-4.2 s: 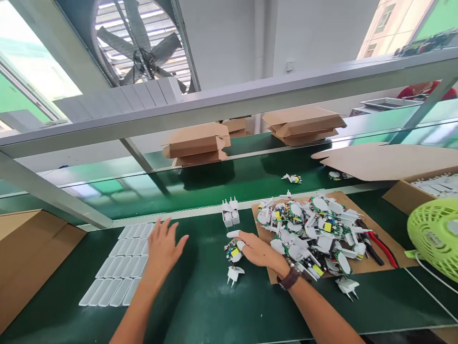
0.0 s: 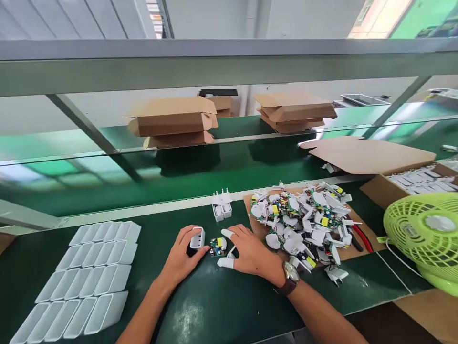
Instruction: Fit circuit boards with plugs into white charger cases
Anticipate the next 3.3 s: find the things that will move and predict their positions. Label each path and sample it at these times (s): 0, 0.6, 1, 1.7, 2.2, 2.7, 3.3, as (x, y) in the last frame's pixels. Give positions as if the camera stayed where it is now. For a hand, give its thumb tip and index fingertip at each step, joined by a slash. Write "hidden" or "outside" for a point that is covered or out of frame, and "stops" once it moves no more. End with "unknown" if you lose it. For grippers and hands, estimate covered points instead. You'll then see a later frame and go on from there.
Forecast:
white charger case: (197, 239) (197, 239) (199, 233) (203, 242) stops
circuit board with white plug: (220, 247) (220, 237) (217, 241) stops
left hand: (204, 242)/(201, 230) (191, 243)/(190, 221) (205, 240)/(196, 219) (207, 248)/(205, 226) (208, 248)/(206, 225) (210, 249)/(207, 224) (215, 254)/(206, 221)
right hand: (225, 256)/(222, 239) (228, 242)/(219, 230) (226, 247)/(215, 235) (226, 251)/(212, 233) (227, 249)/(213, 231) (224, 250)/(212, 229) (226, 249)/(213, 246)

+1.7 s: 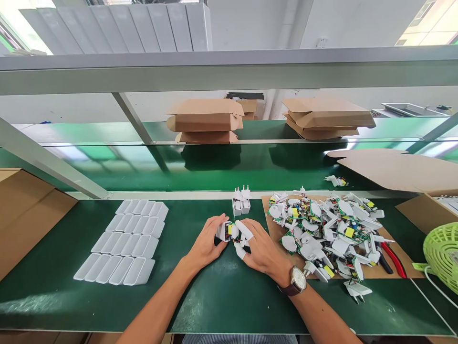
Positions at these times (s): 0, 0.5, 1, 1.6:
left hand: (224, 237)/(226, 216) (225, 237)/(226, 215) (227, 239)/(228, 215) (232, 243)/(227, 212)
right hand: (243, 242)/(233, 221) (244, 240)/(234, 220) (241, 241)/(234, 219) (242, 241)/(231, 236)

